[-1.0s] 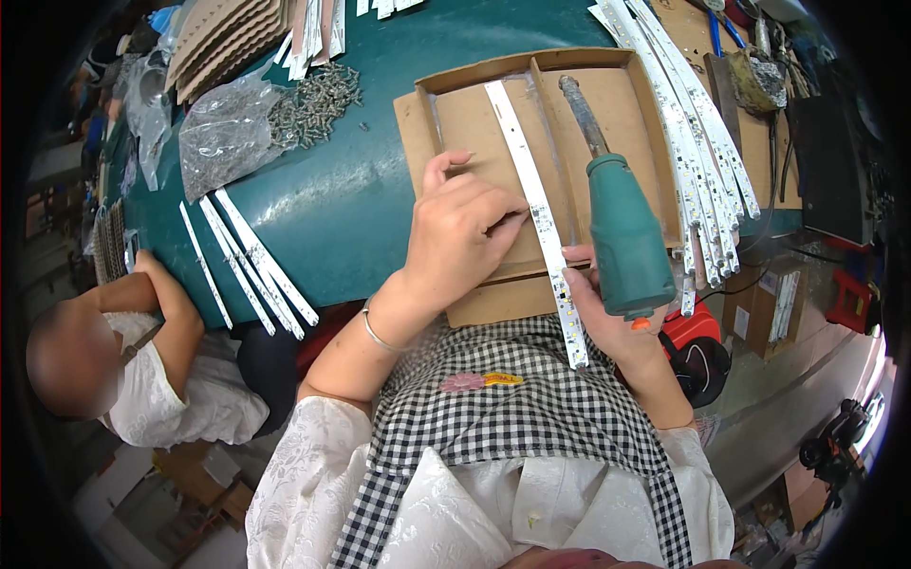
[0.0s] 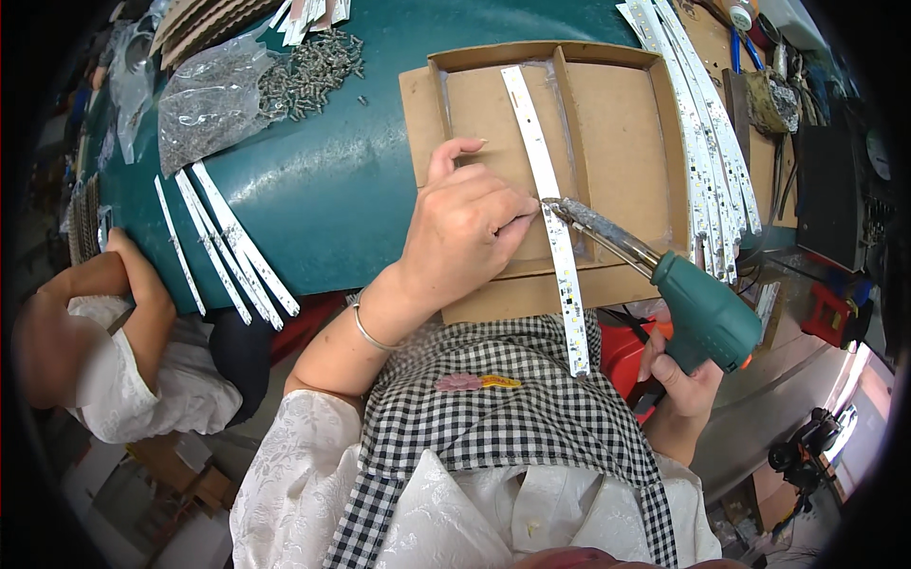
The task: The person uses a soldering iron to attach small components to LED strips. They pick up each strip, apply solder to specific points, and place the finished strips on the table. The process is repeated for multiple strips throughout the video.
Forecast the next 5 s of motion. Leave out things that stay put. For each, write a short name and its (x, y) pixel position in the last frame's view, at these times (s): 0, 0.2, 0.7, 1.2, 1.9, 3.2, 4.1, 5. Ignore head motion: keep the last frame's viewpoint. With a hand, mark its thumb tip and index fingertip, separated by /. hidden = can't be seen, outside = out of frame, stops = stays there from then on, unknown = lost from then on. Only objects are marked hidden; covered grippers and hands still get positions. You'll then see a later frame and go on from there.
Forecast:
green soldering gun: (690, 296) (701, 292) (650, 277) (645, 278) (659, 280) (719, 295) (787, 309) (775, 220)
white LED strip: (552, 216) (552, 214) (556, 215) (558, 212) (559, 215) (561, 213) (563, 217) (308, 257)
left hand: (522, 210)/(525, 212) (523, 210)/(526, 213) (526, 205)/(529, 205) (536, 199)/(540, 198) (531, 205)/(535, 201) (532, 205)/(532, 204) (525, 280)/(558, 266) (364, 328)/(386, 302)
right hand: (652, 361)/(668, 302) (661, 362)/(679, 294) (572, 321)/(590, 285) (570, 312)/(584, 308) (580, 320)/(616, 265) (682, 363)/(692, 292) (725, 364)/(749, 297) (725, 242)/(753, 240)

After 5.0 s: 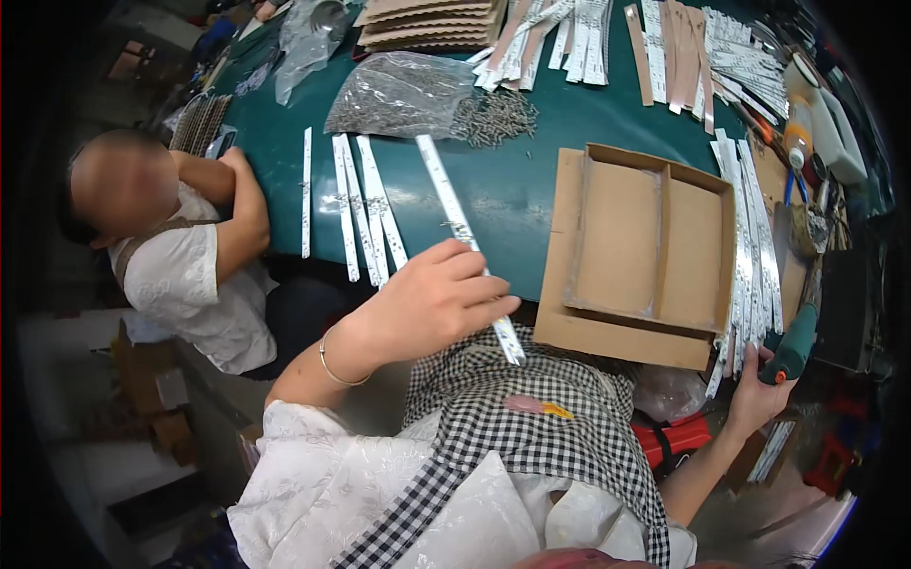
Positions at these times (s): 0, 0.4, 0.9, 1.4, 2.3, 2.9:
green soldering gun: (800, 331) (815, 333) (821, 396) (683, 389) (729, 291) (723, 291)
white LED strip: (465, 242) (402, 224) stops
white LED strip: hidden hidden (746, 252) (624, 287) (643, 290) (635, 289)
left hand: (481, 317)/(511, 302) (413, 276)/(440, 265) (492, 187)/(508, 177) (521, 157)/(521, 147) (638, 337)/(669, 320) (622, 302)/(632, 297)
right hand: (757, 348)/(779, 348) (767, 356)/(794, 339) (750, 405)/(792, 382) (616, 415)/(665, 377) (645, 335)/(697, 283) (651, 325)/(688, 289)

